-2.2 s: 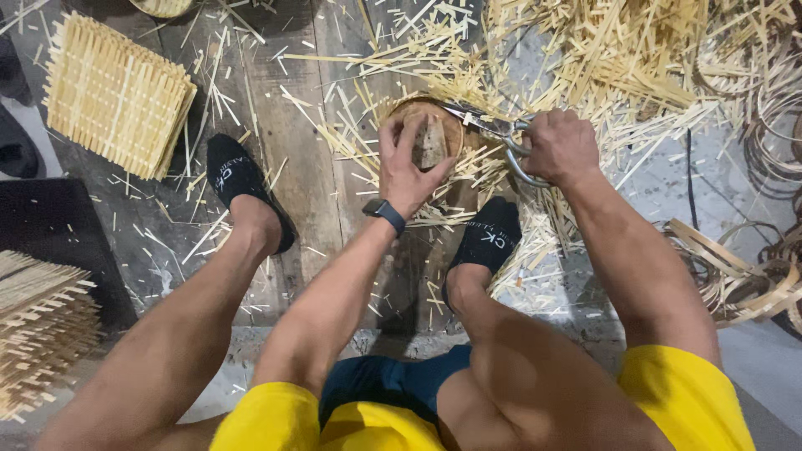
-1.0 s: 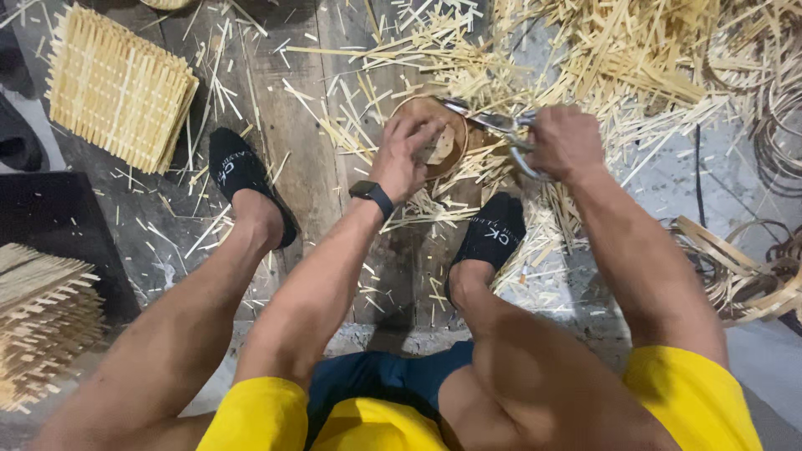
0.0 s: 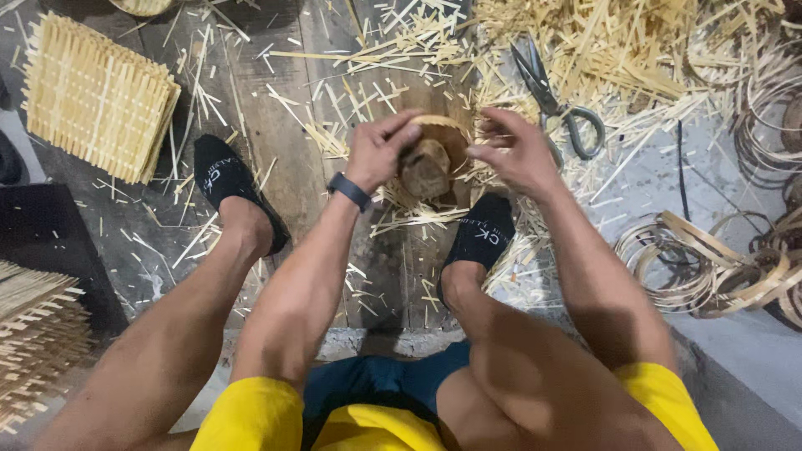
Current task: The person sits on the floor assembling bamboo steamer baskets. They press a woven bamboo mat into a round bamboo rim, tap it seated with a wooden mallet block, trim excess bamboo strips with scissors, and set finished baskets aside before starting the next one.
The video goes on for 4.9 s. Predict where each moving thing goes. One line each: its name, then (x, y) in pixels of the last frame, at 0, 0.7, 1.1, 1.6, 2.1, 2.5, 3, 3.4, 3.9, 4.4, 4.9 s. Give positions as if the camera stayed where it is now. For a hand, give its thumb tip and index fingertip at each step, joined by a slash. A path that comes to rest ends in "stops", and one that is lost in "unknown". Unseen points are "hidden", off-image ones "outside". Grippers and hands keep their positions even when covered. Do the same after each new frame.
round bamboo steamer basket: (430, 153) (417, 163) (417, 163) (425, 148) (421, 147) (368, 143) hidden hidden hidden hidden hidden
round wooden block with handle: (426, 165) (418, 157) (417, 162) (440, 159) (427, 154) (426, 165) (444, 167) (414, 153) (397, 143) stops
square woven bamboo mat: (98, 96) (98, 96) (98, 96) (98, 96) (98, 96) (98, 96) (98, 96) (98, 96) (89, 80) (108, 94) (113, 98)
stack of woven bamboo mats: (102, 100) (102, 100) (102, 100) (102, 100) (102, 100) (102, 100) (102, 100) (102, 100) (102, 100) (122, 95) (132, 98)
left hand: (412, 129)/(414, 111) (389, 163)/(400, 159) (398, 171)/(400, 173) (427, 137)/(417, 129) (420, 120)/(426, 115) (344, 93)/(351, 114) (181, 23)/(230, 42) (391, 126)/(396, 128) (159, 111)/(124, 89) (198, 148)/(157, 113) (172, 148)/(156, 127)
right hand: (478, 151)/(490, 120) (452, 176)/(450, 175) (447, 176)/(451, 179) (428, 176)/(447, 164) (415, 169)/(438, 166) (435, 171)/(445, 172) (455, 171)/(456, 170) (439, 139)/(431, 146) (454, 157)/(449, 172) (457, 154)/(449, 164) (457, 156)/(448, 165)

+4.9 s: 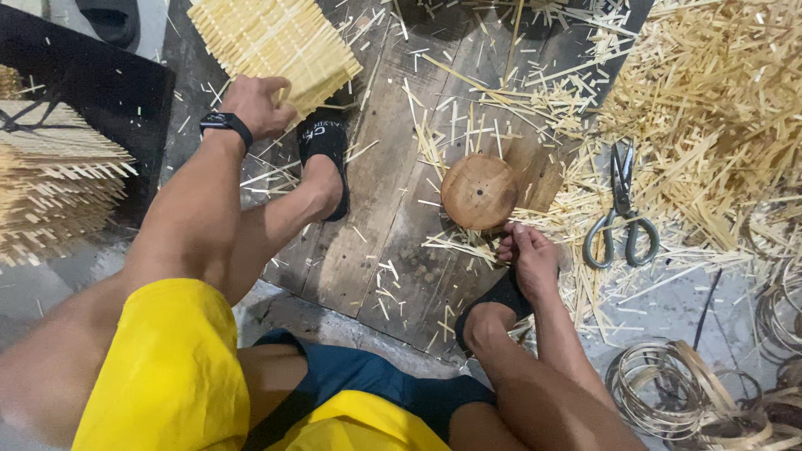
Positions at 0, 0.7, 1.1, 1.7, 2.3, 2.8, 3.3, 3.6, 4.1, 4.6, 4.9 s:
square woven bamboo mat: (276, 45) (484, 188) (492, 204) (487, 209) stops
stack of woven bamboo mats: (274, 49) (281, 69) stops
bunch of thin bamboo rings: hidden outside outside outside outside (706, 323) (698, 320) stops
single bamboo rim ring: hidden hidden hidden hidden hidden hidden hidden (784, 250) outside (645, 349) (581, 293)
left hand: (288, 105)/(283, 81) (434, 236)/(461, 223) (445, 206)/(437, 169) (420, 189)/(409, 167) (328, 152)/(321, 135) (352, 152)/(345, 134) (342, 156)/(334, 139) (350, 140)/(342, 122) (759, 227)/(748, 211) (687, 181)/(609, 261) (582, 147)/(577, 208)
right hand: (520, 226)/(506, 229) (534, 205)/(520, 211) (502, 220)/(509, 213) (535, 239)/(551, 230) (732, 327)/outside (655, 328)/(661, 325) (724, 253)/(752, 237) (740, 273)/(745, 266) outside (654, 275)/(667, 283) (596, 226)/(619, 219)

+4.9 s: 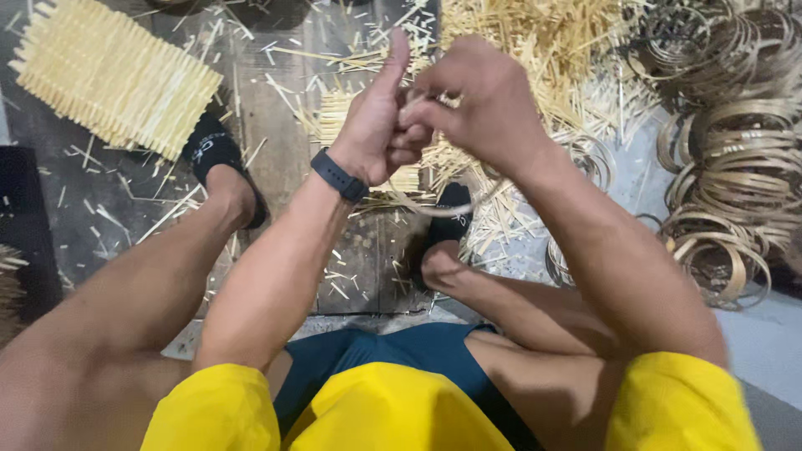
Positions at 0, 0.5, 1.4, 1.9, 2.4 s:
single bamboo rim ring: (441, 157) (388, 113) (374, 150) stops
left hand: (384, 38)/(412, 94) (349, 44)/(339, 70) (336, 146)/(332, 142) (334, 145)/(330, 139) (343, 143)/(336, 137)
right hand: (419, 93)/(432, 80) (444, 54)/(445, 97) (408, 144)/(414, 139) stops

